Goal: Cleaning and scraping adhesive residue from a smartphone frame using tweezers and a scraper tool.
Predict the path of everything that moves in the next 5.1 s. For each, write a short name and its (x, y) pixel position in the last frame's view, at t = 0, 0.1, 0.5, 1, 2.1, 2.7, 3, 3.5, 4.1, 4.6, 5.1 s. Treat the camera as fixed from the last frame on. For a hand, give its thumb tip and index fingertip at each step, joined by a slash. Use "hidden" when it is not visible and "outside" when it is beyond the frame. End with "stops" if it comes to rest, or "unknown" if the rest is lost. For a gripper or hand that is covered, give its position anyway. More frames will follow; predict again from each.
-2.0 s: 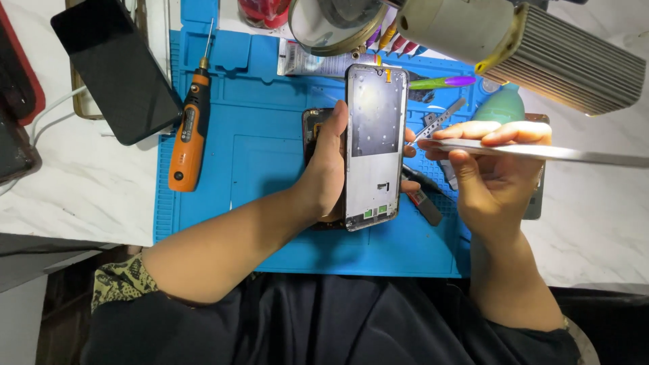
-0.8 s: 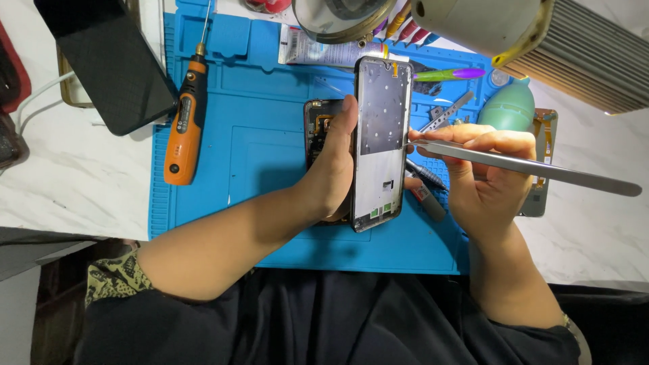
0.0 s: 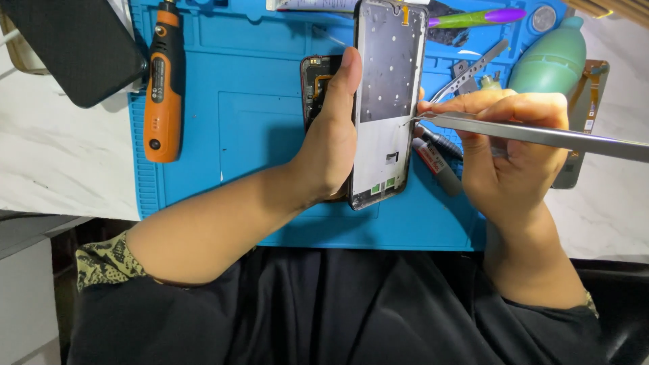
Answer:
smartphone frame: (387, 103) (387, 103) (383, 102) (377, 96) (383, 98) (374, 98) (373, 100) (371, 99) (369, 95) (365, 90) (365, 92)
curved steel tweezers: (542, 136) (541, 133) (538, 127) (535, 120) (539, 136) (536, 118) (534, 109) (533, 108) (520, 92) (531, 101) (530, 103)
left hand: (348, 55)/(427, 82) (346, 53)/(425, 79) (339, 48)/(417, 54) (332, 41)/(413, 53) (336, 45)/(420, 66) (333, 42)/(413, 74) (332, 44)/(408, 67) (328, 41)/(404, 69) (324, 38)/(399, 65) (319, 34)/(401, 62) (317, 34)/(396, 61)
right hand: (465, 119)/(494, 119) (463, 114)/(496, 117) (457, 117)/(494, 118) (461, 129)/(491, 123) (469, 129)/(506, 123) (457, 124)/(488, 118) (452, 127)/(481, 118) (453, 131)/(474, 122) (443, 127)/(460, 122) (454, 126)/(479, 117) (450, 129)/(476, 116)

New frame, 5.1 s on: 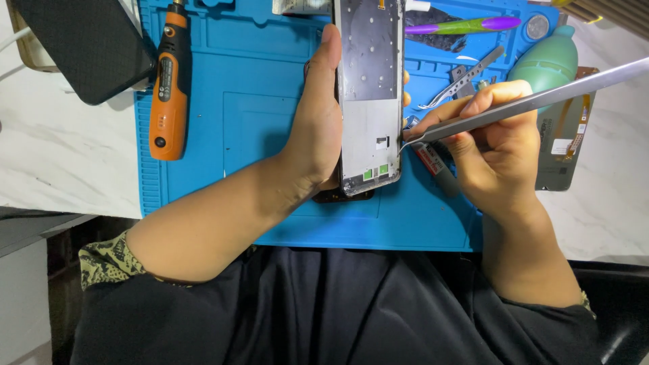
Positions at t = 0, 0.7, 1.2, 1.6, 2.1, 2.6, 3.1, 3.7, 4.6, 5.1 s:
smartphone frame: (370, 90) (369, 91) (368, 92) (370, 94) (373, 97) (365, 85) (374, 88) (384, 99) stops
curved steel tweezers: (527, 102) (528, 110) (526, 108) (516, 99) (499, 95) (548, 90) (574, 108) (528, 215) (501, 198) (503, 194)
left hand: (326, 33)/(399, 62) (327, 36)/(397, 58) (326, 40)/(398, 63) (328, 36)/(400, 71) (334, 38)/(406, 76) (319, 25)/(401, 71) (332, 38)/(403, 51) (349, 48)/(415, 76) (350, 60)/(422, 82) (349, 60)/(422, 87)
right hand: (451, 127)/(476, 115) (450, 126)/(474, 120) (447, 130)/(460, 128) (440, 127)/(459, 124) (436, 132)/(443, 126) (470, 119)/(511, 100) (495, 102)/(506, 94) (471, 191)/(496, 165) (445, 164)/(464, 167) (444, 162)/(462, 168)

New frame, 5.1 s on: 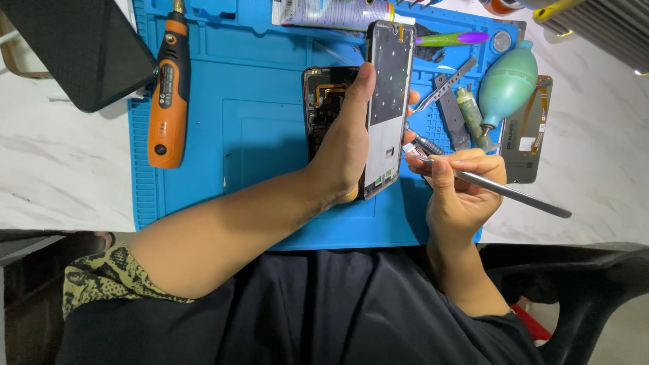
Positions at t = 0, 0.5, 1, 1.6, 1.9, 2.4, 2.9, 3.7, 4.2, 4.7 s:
curved steel tweezers: (492, 186) (487, 186) (491, 187) (488, 193) (488, 195) (486, 192) (482, 195) (485, 196) (489, 194) (489, 208)
left hand: (360, 70)/(416, 94) (361, 70)/(415, 95) (361, 67)/(415, 93) (365, 69)/(417, 97) (362, 68)/(414, 89) (362, 68)/(415, 97) (357, 67)/(404, 77) (359, 65)/(411, 87) (354, 61)/(415, 90) (355, 59)/(423, 87)
right hand: (439, 160)/(454, 165) (430, 161)/(449, 164) (439, 162)/(454, 167) (433, 165)/(449, 168) (433, 166)/(451, 169) (427, 165)/(444, 167) (422, 168)/(439, 174) (427, 169)/(446, 172) (432, 169)/(448, 175) (444, 183)/(466, 181)

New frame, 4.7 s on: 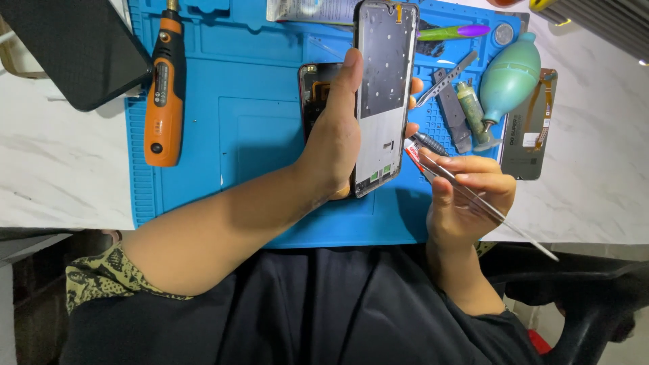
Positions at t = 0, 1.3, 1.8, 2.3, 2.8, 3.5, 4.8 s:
smartphone frame: (384, 98) (365, 92) (369, 92) (362, 92) (363, 92) (357, 91) (362, 94)
curved steel tweezers: (487, 207) (467, 199) (497, 205) (475, 181) (497, 190) (454, 218) (464, 225)
left hand: (347, 56)/(419, 84) (323, 55)/(392, 48) (330, 53)/(397, 52) (324, 55)/(387, 53) (324, 55)/(388, 51) (314, 58)/(379, 45) (324, 61)/(386, 54)
right hand: (440, 181)/(463, 179) (444, 183)/(487, 161) (462, 191)/(479, 185) (440, 174)/(466, 170) (468, 186)/(473, 168) (419, 179)/(437, 186) (428, 187)/(449, 194)

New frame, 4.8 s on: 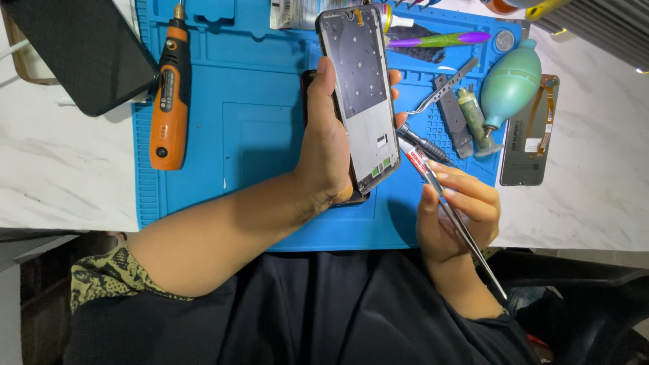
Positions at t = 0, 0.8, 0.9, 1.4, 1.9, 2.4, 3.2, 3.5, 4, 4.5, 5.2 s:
curved steel tweezers: (462, 228) (434, 224) (428, 224) (442, 230) (439, 226) (427, 222) (430, 226) (426, 223) (425, 225) (447, 223) (463, 216)
right hand: (427, 191)/(448, 198) (408, 184)/(418, 192) (404, 184)/(415, 192) (414, 185)/(423, 197) (412, 186)/(424, 195) (403, 183)/(413, 193) (407, 185)/(418, 195) (401, 183)/(414, 194) (400, 183)/(410, 193) (423, 181)/(432, 192) (422, 183)/(438, 186)

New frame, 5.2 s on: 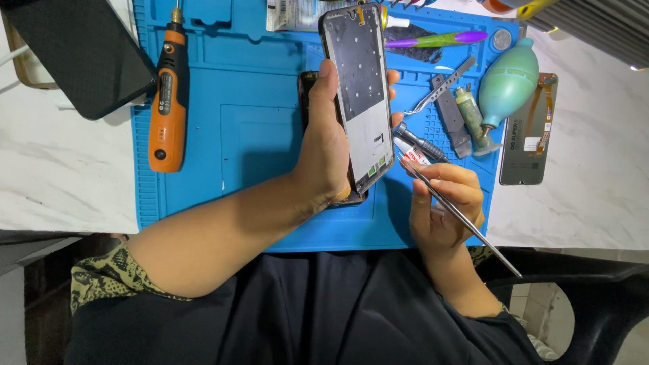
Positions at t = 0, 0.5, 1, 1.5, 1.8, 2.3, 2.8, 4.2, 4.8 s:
smartphone frame: (360, 97) (368, 97) (377, 95) (376, 95) (377, 94) (366, 101) (374, 123) (370, 107) (372, 110)
curved steel tweezers: (460, 216) (471, 222) (476, 228) (478, 226) (475, 226) (474, 227) (468, 225) (467, 229) (463, 231)
left hand: (326, 66)/(383, 60) (329, 66)/(396, 60) (333, 66)/(411, 65) (335, 65)/(409, 65) (334, 65)/(410, 65) (327, 90)/(390, 70) (337, 95)/(408, 101) (334, 91)/(396, 76) (334, 87)/(400, 83)
right hand: (420, 183)/(436, 186) (430, 188)/(450, 191) (437, 193)/(458, 198) (437, 192)/(458, 197) (434, 191)/(456, 197) (433, 186)/(453, 197) (433, 184)/(450, 193) (428, 185)/(443, 193) (426, 184)/(438, 189)

